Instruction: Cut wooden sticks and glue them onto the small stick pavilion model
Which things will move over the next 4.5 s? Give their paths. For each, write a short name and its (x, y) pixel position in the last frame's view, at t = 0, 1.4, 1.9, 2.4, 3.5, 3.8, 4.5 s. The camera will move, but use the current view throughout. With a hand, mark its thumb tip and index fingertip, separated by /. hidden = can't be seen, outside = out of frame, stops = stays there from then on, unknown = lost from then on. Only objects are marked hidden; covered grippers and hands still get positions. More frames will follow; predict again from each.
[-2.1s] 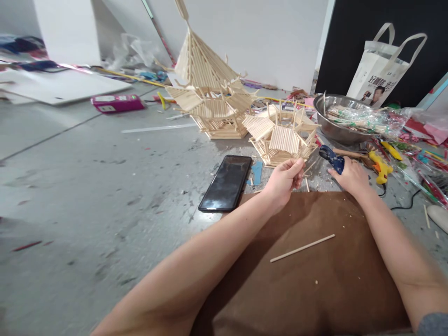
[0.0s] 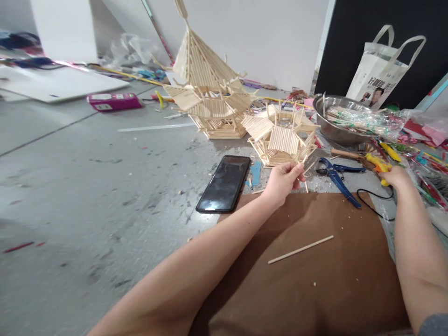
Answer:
yellow hot glue gun: (379, 165) (338, 135) (344, 142) stops
short bent wooden stick piece: (304, 161) (303, 154) (305, 152) (305, 153) (305, 153) (305, 153) (301, 154)
left hand: (305, 164)/(302, 176) (302, 163)/(301, 167) (302, 166)/(300, 168) (303, 167)/(301, 169) (303, 167)/(301, 170) (303, 167)/(301, 170) (297, 160)/(295, 165)
right hand: (378, 174)/(384, 176) (340, 139)/(337, 143) (346, 144)/(344, 154) (345, 146)/(347, 160) (344, 146)/(348, 160) (343, 147)/(347, 160) (341, 150)/(342, 157)

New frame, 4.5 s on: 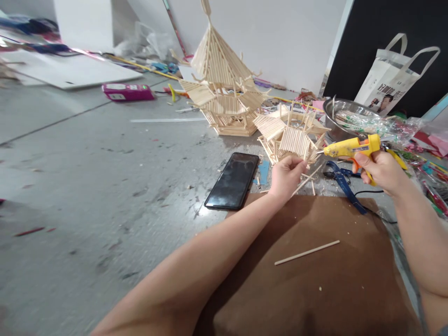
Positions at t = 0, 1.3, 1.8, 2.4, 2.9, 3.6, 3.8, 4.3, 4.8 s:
yellow hot glue gun: (355, 149) (341, 149) (342, 148) (350, 141) (360, 146) (348, 148) (343, 150) stops
right hand: (354, 155)/(352, 162) (340, 155)/(343, 165) (340, 155)/(343, 164) (349, 146)/(347, 154) (359, 150)/(355, 157) (347, 155)/(344, 160) (342, 158)/(341, 164) stops

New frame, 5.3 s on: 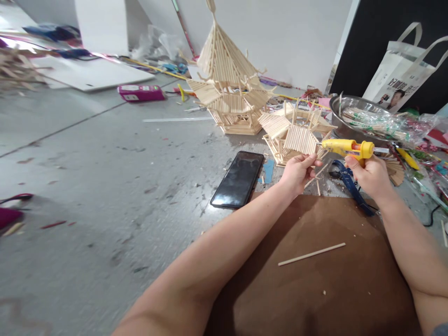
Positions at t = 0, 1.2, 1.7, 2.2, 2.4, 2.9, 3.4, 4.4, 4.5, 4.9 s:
yellow hot glue gun: (350, 149) (356, 149) (358, 150) (364, 152) (358, 153) (351, 156) (347, 155) (391, 154) (391, 157) (389, 163)
short bent wooden stick piece: (317, 152) (320, 151) (320, 150) (323, 150) (321, 150) (320, 151) (318, 151) (314, 176) stops
left hand: (316, 154)/(314, 160) (317, 157)/(312, 160) (317, 157)/(313, 161) (317, 155)/(314, 159) (316, 156)/(314, 158) (316, 155)/(316, 158) (315, 155)/(316, 158) (304, 180)/(304, 181) (299, 182)/(297, 184) (297, 186)/(294, 187)
right hand: (347, 158)/(348, 166) (353, 158)/(350, 165) (354, 158)/(350, 166) (360, 159)/(353, 165) (353, 163)/(350, 169) (346, 167)/(347, 171) (343, 165)/(344, 171) (389, 151)/(382, 158) (388, 154)/(383, 162) (386, 164)/(386, 168)

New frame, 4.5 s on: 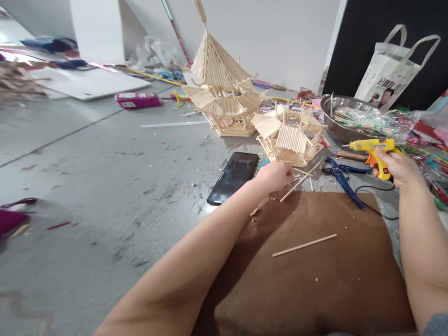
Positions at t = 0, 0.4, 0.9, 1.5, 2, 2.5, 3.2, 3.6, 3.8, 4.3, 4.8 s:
yellow hot glue gun: (374, 151) (376, 158) (385, 167) stops
long wooden stick: (300, 181) (300, 181) (300, 181) (304, 182) (302, 181) (312, 183) (292, 189) (290, 188) (290, 188) (309, 184) (313, 181)
left hand: (292, 180)/(290, 182) (290, 184)/(287, 185) (296, 183)/(289, 187) (293, 187)/(292, 189) (289, 187)/(287, 188) (320, 180)/(320, 185) (301, 176)/(298, 181) (283, 178)/(281, 185) (288, 182)/(288, 185) (303, 184)/(303, 181) (310, 183)/(307, 183)
right hand: (374, 149)/(371, 157) (376, 159)/(376, 163) (388, 163)/(385, 169) (347, 160)/(344, 160) (336, 154)/(335, 154) (329, 165)/(327, 166) (318, 179)/(316, 180) (321, 182)/(311, 177) (319, 184)/(314, 181) (321, 184)/(320, 183) (318, 181)/(318, 182)

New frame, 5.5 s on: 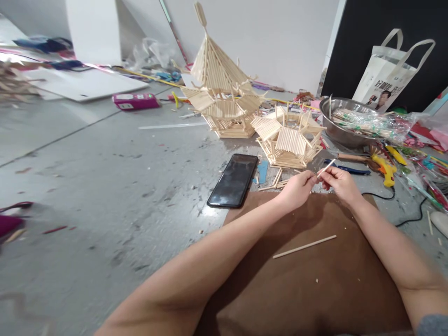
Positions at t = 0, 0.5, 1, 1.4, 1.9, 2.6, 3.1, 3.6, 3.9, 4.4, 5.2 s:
blue cutter: (346, 170) (346, 170) (346, 170) (346, 170) (346, 170) (346, 170) (346, 170) (346, 170) (338, 176) (354, 156) (354, 139)
long wooden stick: (316, 176) (304, 184) (303, 184) (302, 184) (300, 183) (299, 184) (296, 182) (294, 181) (293, 180) (303, 172) (309, 182)
left hand: (317, 179)/(317, 185) (308, 171)/(311, 174) (308, 170)/(308, 177) (306, 170)/(307, 177) (305, 170)/(306, 177) (304, 168)/(305, 178) (305, 160)/(307, 166) (306, 158)/(308, 165) (305, 159)/(307, 167) (313, 163)/(312, 174) (318, 166)/(316, 181)
right hand: (321, 173)/(318, 176) (322, 173)/(319, 173) (307, 157)/(306, 163) (305, 156)/(302, 161) (304, 156)/(302, 163) (304, 158)/(302, 163) (307, 157)/(305, 161) (330, 164)/(327, 167) (341, 185)/(352, 188) (359, 170)/(367, 176) (351, 167)/(329, 156)

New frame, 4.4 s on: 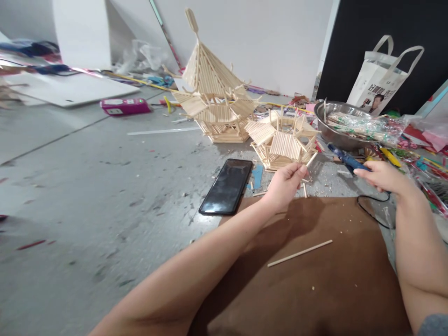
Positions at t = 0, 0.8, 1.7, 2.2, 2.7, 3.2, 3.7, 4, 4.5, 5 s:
blue cutter: (348, 161) (344, 147) (327, 166) (317, 171) (316, 174) (324, 173) (322, 179) (325, 181) stops
long wooden stick: (298, 177) (303, 188) (294, 168) (300, 168) (299, 169) (304, 170) (307, 171) (310, 175) stops
left hand: (308, 168)/(307, 178) (313, 171)/(311, 186) (306, 161)/(305, 172) (306, 168)/(308, 177) (305, 169)/(307, 179) (303, 174)/(305, 173) (305, 175)/(305, 179) stops
right hand: (355, 173)/(363, 179) (346, 171)/(324, 159) (326, 185)/(327, 162) (322, 191)/(320, 169) (323, 192)/(319, 178) (329, 194)/(327, 189) (326, 200)/(324, 186) (329, 200)/(327, 184) (328, 201)/(327, 196) (327, 205)/(324, 195)

